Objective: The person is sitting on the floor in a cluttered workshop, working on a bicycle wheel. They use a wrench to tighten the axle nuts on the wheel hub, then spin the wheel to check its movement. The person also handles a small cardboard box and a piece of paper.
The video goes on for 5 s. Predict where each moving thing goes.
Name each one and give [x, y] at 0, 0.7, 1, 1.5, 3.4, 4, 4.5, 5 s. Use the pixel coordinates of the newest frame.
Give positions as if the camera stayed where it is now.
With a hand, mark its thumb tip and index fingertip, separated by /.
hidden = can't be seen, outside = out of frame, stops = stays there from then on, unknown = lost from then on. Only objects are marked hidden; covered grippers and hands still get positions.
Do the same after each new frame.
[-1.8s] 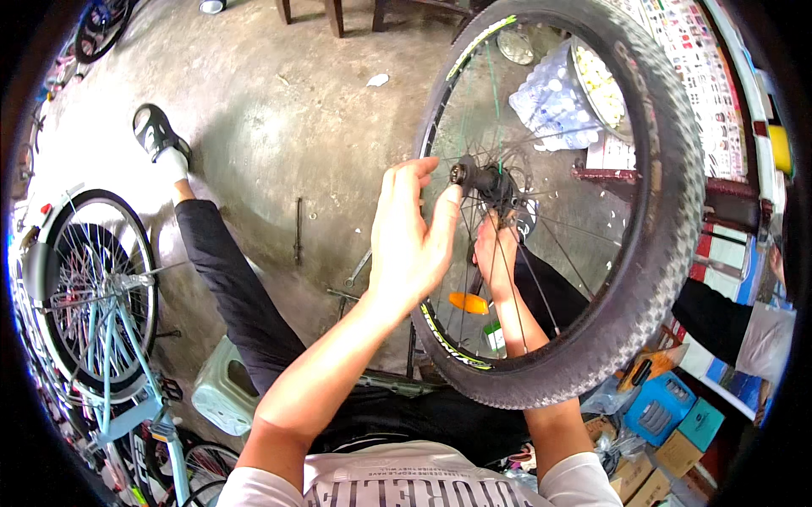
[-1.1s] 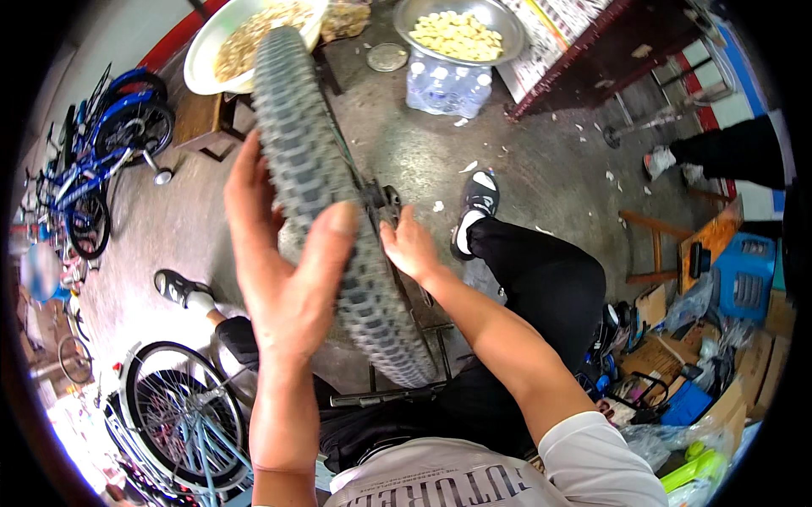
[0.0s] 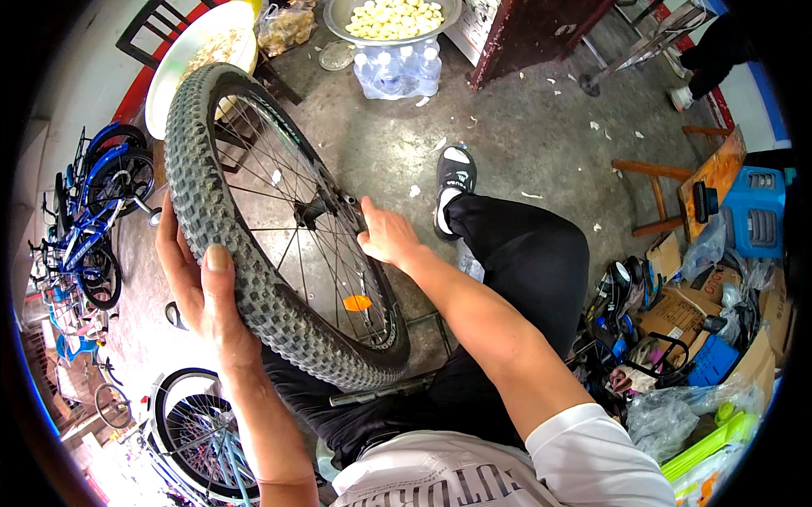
bicycle wheel with knobby tire: [292, 222] [289, 225] [290, 223] [285, 226] [322, 235] [317, 246] [332, 248] [322, 252]
left hand: [205, 246]/[169, 199] [196, 245]/[168, 201] [205, 242]/[168, 200] [196, 245]/[165, 204] [182, 240]/[162, 191] [179, 214]/[165, 179] stops
right hand: [364, 233]/[366, 204] [362, 229]/[366, 205] [362, 226]/[367, 199] [362, 224]/[368, 204] [385, 172]/[391, 158] [585, 304]/[587, 294] [555, 406]/[564, 398] [631, 427]/[644, 424]

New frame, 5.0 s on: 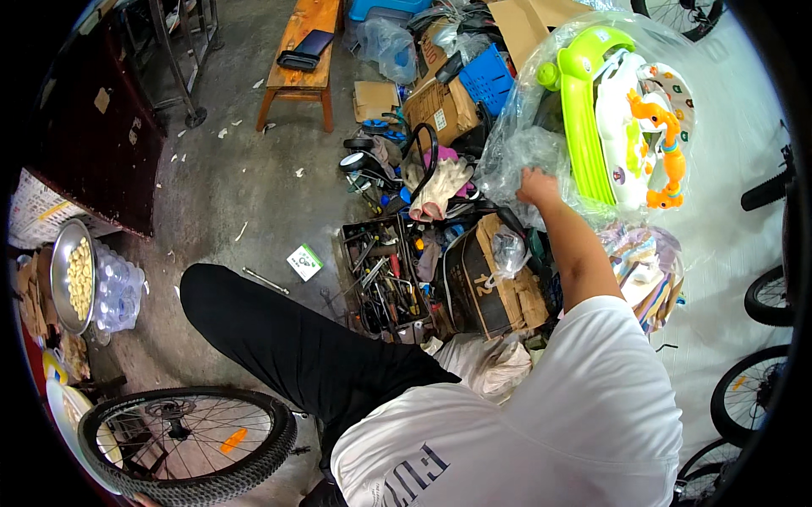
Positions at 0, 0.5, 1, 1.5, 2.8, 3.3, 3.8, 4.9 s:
bicycle wheel with knobby tire: [184, 440] [181, 434] [179, 439] [181, 440] [190, 458] [194, 459] [197, 459] [167, 461]
small flat cardboard box: [376, 100] [376, 100] [376, 100] [376, 100] [376, 100] [379, 98] [363, 99] [179, 335]
left hand: [133, 497]/[121, 493] [134, 490]/[121, 490] [147, 506]/[130, 499] outside outside unknown
right hand: [516, 193]/[523, 175] [470, 169]/[469, 151] [380, 234]/[375, 216] [369, 287]/[364, 272] [363, 123]/[359, 112] [383, 113]/[382, 108] [370, 109]/[371, 105] [216, 353]/[215, 349]

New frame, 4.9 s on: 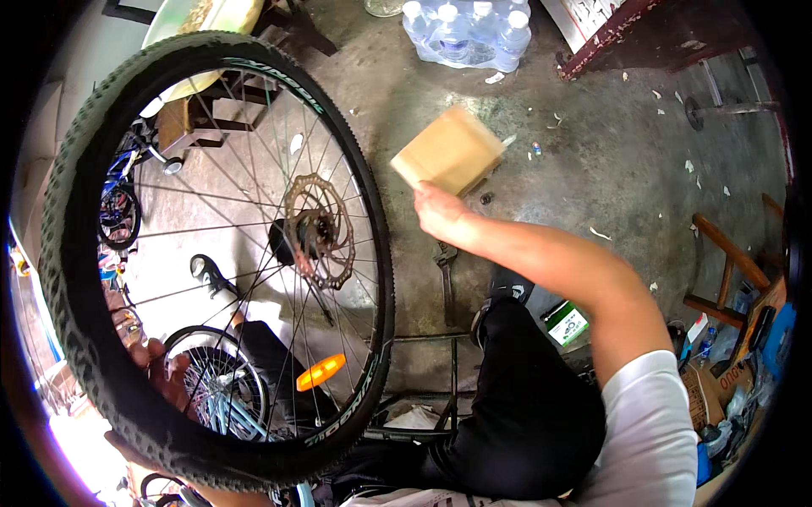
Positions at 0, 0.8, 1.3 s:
bicycle wheel with knobby tire: [228, 253] [240, 244] [213, 239]
small flat cardboard box: [448, 152] [430, 160] [432, 157]
left hand: [106, 442]/[114, 346] [110, 441]/[107, 352] [90, 403]/[84, 348]
right hand: [437, 215]/[441, 210] [440, 211]/[433, 184] [423, 224]/[418, 195]

